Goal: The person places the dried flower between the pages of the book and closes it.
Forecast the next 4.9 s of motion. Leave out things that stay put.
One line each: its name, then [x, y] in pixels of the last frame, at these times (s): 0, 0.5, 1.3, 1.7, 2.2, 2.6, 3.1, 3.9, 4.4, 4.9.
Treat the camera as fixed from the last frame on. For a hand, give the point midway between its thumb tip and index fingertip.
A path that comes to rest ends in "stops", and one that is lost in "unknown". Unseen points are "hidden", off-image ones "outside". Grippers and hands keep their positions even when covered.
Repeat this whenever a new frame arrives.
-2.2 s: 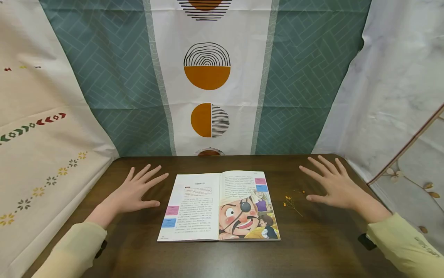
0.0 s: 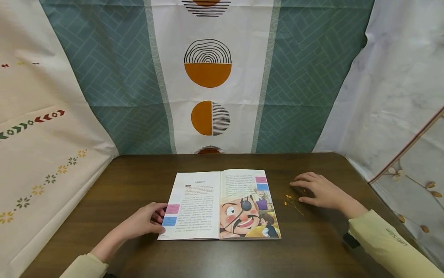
thin dried flower sprig with small yellow buds: [300, 188] [300, 188] hidden hidden hidden hidden hidden [293, 187] [290, 195] [288, 194]

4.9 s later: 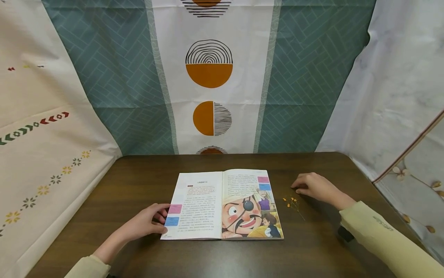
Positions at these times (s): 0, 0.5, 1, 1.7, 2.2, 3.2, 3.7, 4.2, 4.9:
thin dried flower sprig with small yellow buds: [291, 194] [287, 193] [289, 190] [288, 194] [284, 185] [239, 172] [221, 174] [206, 180] [201, 191]
right hand: [293, 191] [295, 193] [295, 193] [296, 191] [292, 184] [246, 171] [228, 172] [214, 179] [209, 191]

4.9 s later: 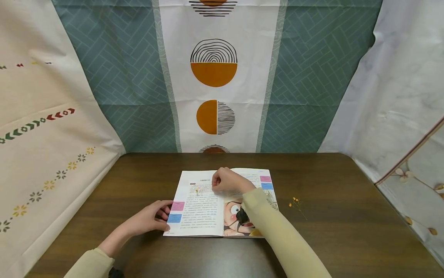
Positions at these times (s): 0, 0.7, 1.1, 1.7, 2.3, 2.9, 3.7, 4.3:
thin dried flower sprig with small yellow buds: [204, 189] [197, 199] stops
right hand: [212, 189] [205, 195] [203, 195] [203, 195] [203, 195] [202, 186] [214, 181] [246, 195]

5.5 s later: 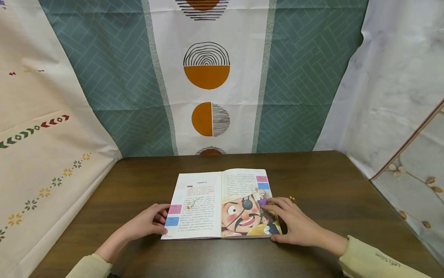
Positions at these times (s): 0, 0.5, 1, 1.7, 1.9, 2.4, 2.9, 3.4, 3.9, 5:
right hand: [264, 223] [267, 216] [271, 204] [270, 201] [269, 197] [266, 196] [255, 192] [236, 192] [219, 196] [209, 199]

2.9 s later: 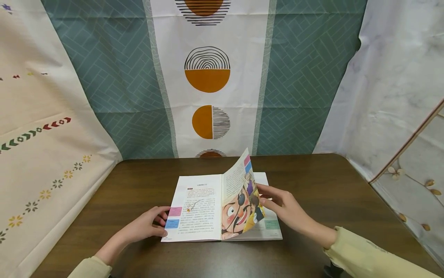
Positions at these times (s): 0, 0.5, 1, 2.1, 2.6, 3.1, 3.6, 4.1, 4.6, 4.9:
right hand: [255, 193] [237, 194] [219, 198] [209, 201] [211, 203] [213, 203] [213, 201] [213, 201] [214, 200] [217, 199]

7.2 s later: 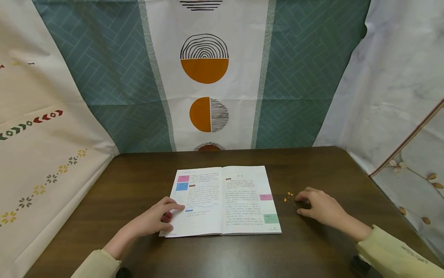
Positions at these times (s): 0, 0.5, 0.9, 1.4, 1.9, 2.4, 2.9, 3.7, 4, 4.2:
branched dried flower sprig with several yellow buds: [291, 198] [290, 198] [290, 197] [290, 197] [289, 198] [289, 200] [289, 195] [289, 195] [287, 192] [285, 189]
right hand: [295, 208] [295, 203] [300, 202] [300, 202] [301, 204] [300, 203] [301, 200] [299, 198] [298, 196] [295, 193]

